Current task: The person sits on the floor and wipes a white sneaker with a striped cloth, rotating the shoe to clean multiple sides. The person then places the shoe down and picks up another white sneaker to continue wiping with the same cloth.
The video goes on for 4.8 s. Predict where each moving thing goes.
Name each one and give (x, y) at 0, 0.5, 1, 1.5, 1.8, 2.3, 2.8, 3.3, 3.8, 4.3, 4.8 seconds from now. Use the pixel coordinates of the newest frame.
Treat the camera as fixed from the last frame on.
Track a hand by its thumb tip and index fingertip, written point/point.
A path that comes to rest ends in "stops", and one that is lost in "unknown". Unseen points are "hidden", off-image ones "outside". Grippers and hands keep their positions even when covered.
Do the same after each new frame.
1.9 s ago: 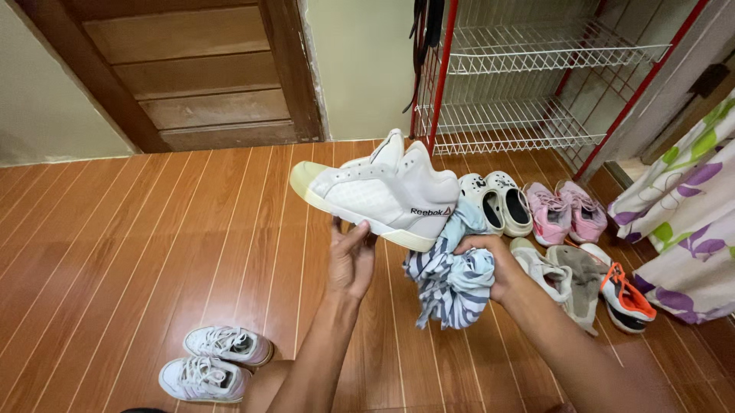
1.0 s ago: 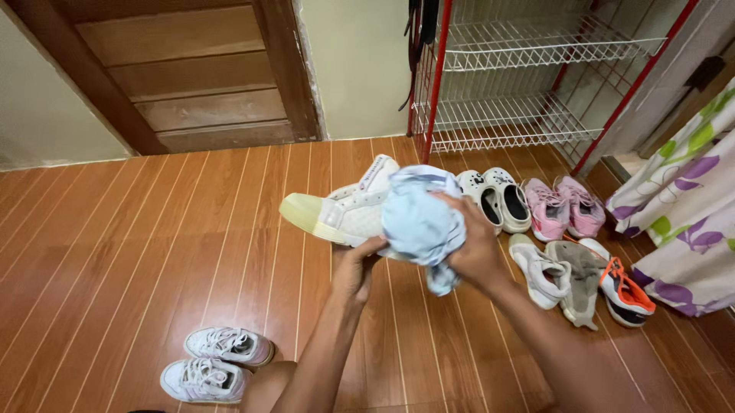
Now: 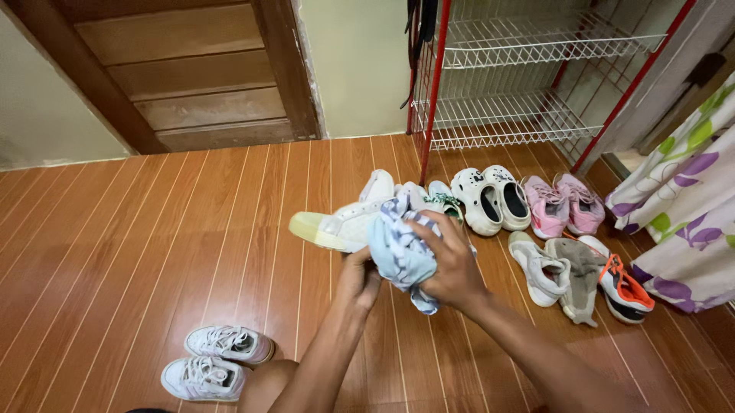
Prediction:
white Reebok high-top sneaker: (359, 220) (365, 213) (361, 213) (361, 216) (377, 233) (360, 251) (375, 262) (377, 270) (379, 278) (376, 278) (380, 270)
blue and white striped cloth: (402, 244) (423, 219) (462, 206) (413, 234) (423, 243) (410, 239) (427, 250) (430, 258) (439, 259) (434, 247) (443, 246)
left hand: (378, 241)/(373, 227) (368, 226)/(352, 209) (362, 222)/(351, 209) (371, 230)/(366, 219) (387, 240)/(398, 238) (380, 241)/(399, 231) (402, 237)/(424, 228) (407, 240)/(428, 227) (407, 242)/(430, 230) (410, 233)/(430, 215) (409, 236)/(430, 222)
right hand: (403, 266)/(409, 217) (428, 237)/(434, 201) (462, 214)/(469, 189) (416, 269)/(412, 209) (419, 268)/(409, 214) (414, 247)/(408, 206) (437, 248)/(414, 214) (424, 266)/(418, 232) (474, 248)/(466, 215) (570, 407)/(571, 406) outside

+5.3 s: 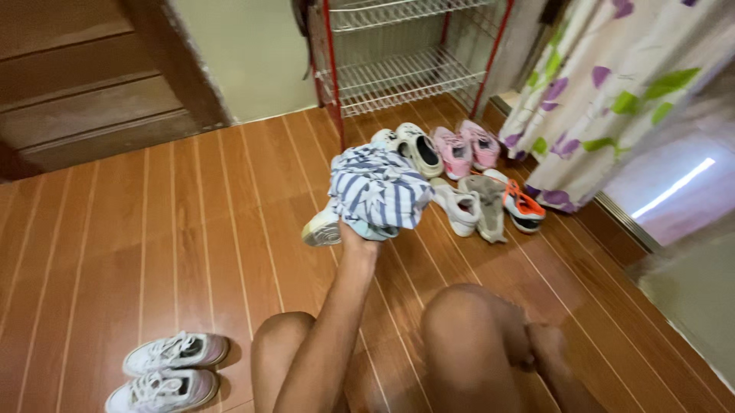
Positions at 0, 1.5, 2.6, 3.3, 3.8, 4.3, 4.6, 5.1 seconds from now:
white Reebok high-top sneaker: (324, 225) (282, 215) (276, 217) (280, 217) (289, 212) (282, 195) (287, 196) (332, 269)
blue and white striped cloth: (378, 190) (337, 174) (333, 178) (338, 184) (324, 190) (362, 172) (333, 199) (333, 212)
left hand: (342, 184)/(363, 167) (296, 183)/(316, 164) (292, 190)/(313, 171) (294, 193)/(314, 173) (308, 202)/(324, 193) (285, 190)/(293, 191) (315, 199)/(305, 190) (339, 212)/(330, 194)
right hand: (528, 325)/(529, 330) (547, 313)/(550, 317) (543, 311)/(549, 313) (452, 233)/(452, 216) (332, 222)/(313, 174) (362, 198)/(360, 160) (346, 224)/(335, 185) (351, 234)/(336, 195)

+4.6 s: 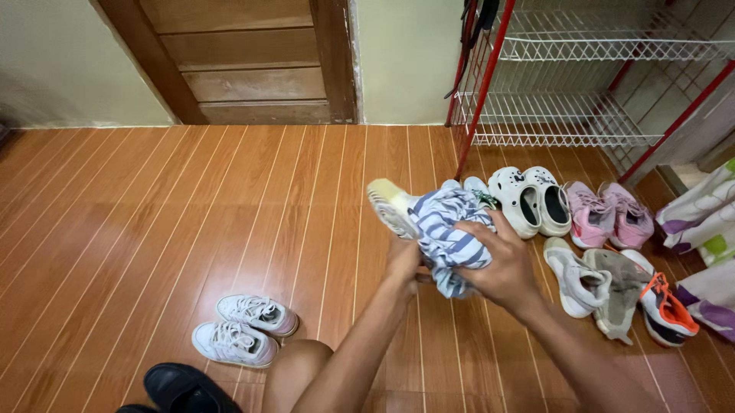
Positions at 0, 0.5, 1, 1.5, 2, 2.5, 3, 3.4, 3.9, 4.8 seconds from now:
white Reebok high-top sneaker: (400, 212) (421, 302) (437, 315) (432, 312) (447, 280) (452, 273) (459, 270) (459, 271) (450, 250) (407, 209)
blue and white striped cloth: (451, 235) (447, 248) (452, 250) (450, 252) (493, 222) (515, 220) (541, 208) (542, 218) (539, 228) (470, 229)
left hand: (426, 225)/(417, 212) (448, 248)/(443, 225) (462, 252)/(467, 245) (461, 252)/(465, 240) (436, 269)/(448, 257) (425, 269)/(451, 252) (429, 273)/(456, 246) (425, 271)/(439, 259) (426, 263)/(444, 235) (422, 210)/(381, 203)
right hand: (455, 265)/(459, 222) (458, 278)/(457, 234) (459, 279)/(460, 235) (454, 280)/(459, 239) (487, 246)/(508, 211) (504, 241)/(527, 208) (532, 229)/(558, 199) (530, 230)/(555, 199) (533, 239)/(554, 206) (474, 269)/(480, 224)

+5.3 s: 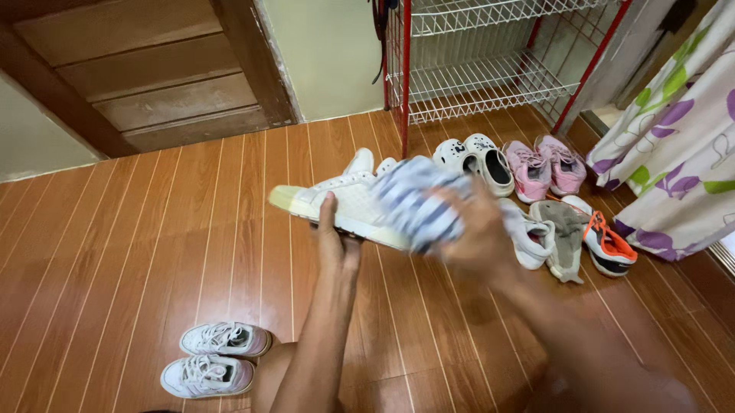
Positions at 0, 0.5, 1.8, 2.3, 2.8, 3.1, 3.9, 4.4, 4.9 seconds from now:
white Reebok high-top sneaker: (354, 203) (361, 209) (360, 207) (358, 207) (368, 230) (370, 222) (374, 227) (371, 226) (366, 225)
blue and white striped cloth: (420, 203) (439, 200) (414, 215) (411, 222) (423, 242) (454, 195) (397, 294) (396, 293) (406, 274)
left hand: (328, 196)/(328, 187) (313, 205)/(341, 192) (342, 216)/(366, 204) (342, 210)/(372, 193) (372, 228)/(378, 243) (376, 234)/(376, 237) (389, 245)/(392, 246) (379, 236)/(387, 237) (374, 234)/(384, 235)
right hand: (420, 239)/(426, 195) (434, 226)/(445, 186) (420, 248)/(419, 208) (416, 245)/(419, 204) (428, 258)/(432, 224) (436, 238)/(450, 193) (422, 303)/(409, 269) (415, 302)/(408, 262) (429, 290)/(425, 253)

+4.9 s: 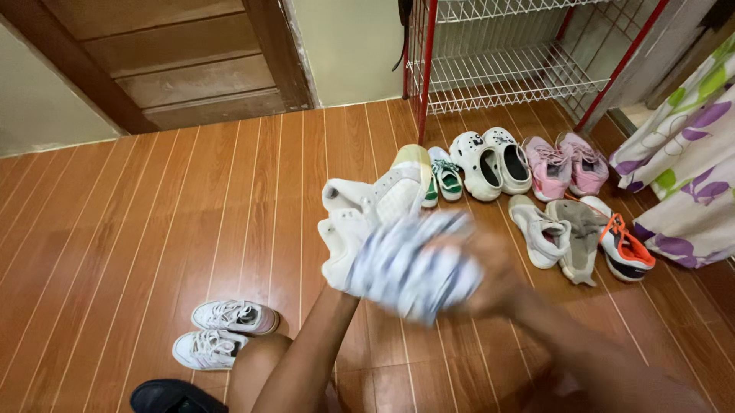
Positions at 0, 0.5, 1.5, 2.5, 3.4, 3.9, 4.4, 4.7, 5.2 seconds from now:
white Reebok high-top sneaker: (376, 213) (384, 237) (397, 208) (417, 266) (418, 241) (422, 245) (424, 251) (421, 250) (422, 245)
blue and white striped cloth: (413, 266) (469, 195) (415, 262) (433, 215) (480, 181) (473, 184) (445, 196) (452, 202) (474, 187)
left hand: (383, 223)/(393, 225) (383, 226)/(395, 228) (394, 226)/(412, 233) (399, 223)/(393, 216) (392, 214)/(387, 219) (400, 217)/(391, 215) stops
right hand: (436, 283)/(434, 246) (460, 224)/(475, 187) (424, 282)/(424, 241) (441, 236)/(441, 199) (465, 202)/(482, 162) (463, 204)/(478, 163) (443, 226)/(446, 183) (450, 227)/(455, 188) (460, 212)/(475, 172)

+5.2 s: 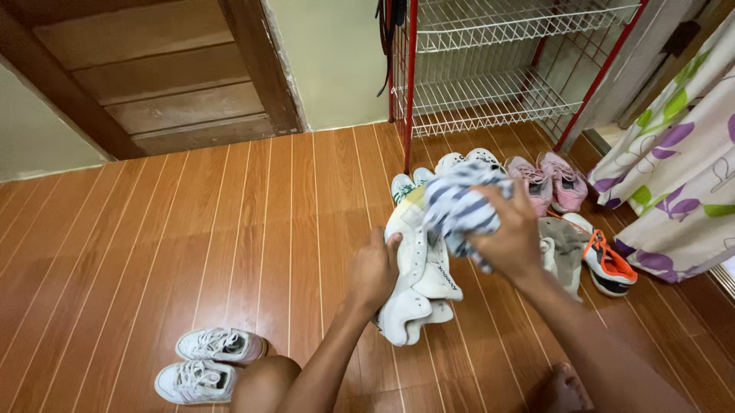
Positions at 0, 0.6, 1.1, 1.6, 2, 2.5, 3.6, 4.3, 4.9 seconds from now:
white Reebok high-top sneaker: (416, 264) (421, 263) (415, 253) (392, 233) (400, 226) (394, 229) (357, 225) (374, 227) (374, 222)
blue and white striped cloth: (464, 206) (476, 199) (479, 197) (451, 228) (460, 233) (489, 187) (425, 222) (436, 215) (462, 213)
left hand: (396, 240)/(385, 237) (404, 236)/(392, 237) (389, 230)/(384, 233) (364, 216)/(385, 218) (368, 216)/(395, 211) (362, 205)/(388, 201) (297, 222)/(328, 193) (352, 226)/(378, 214) (352, 227)/(376, 215)
right hand: (452, 231)/(464, 192) (466, 226)/(476, 185) (471, 223)/(484, 180) (455, 240)/(459, 202) (451, 231)/(453, 204) (471, 206)/(496, 169) (422, 247)/(427, 206) (428, 241)/(439, 201) (451, 244)/(459, 203)

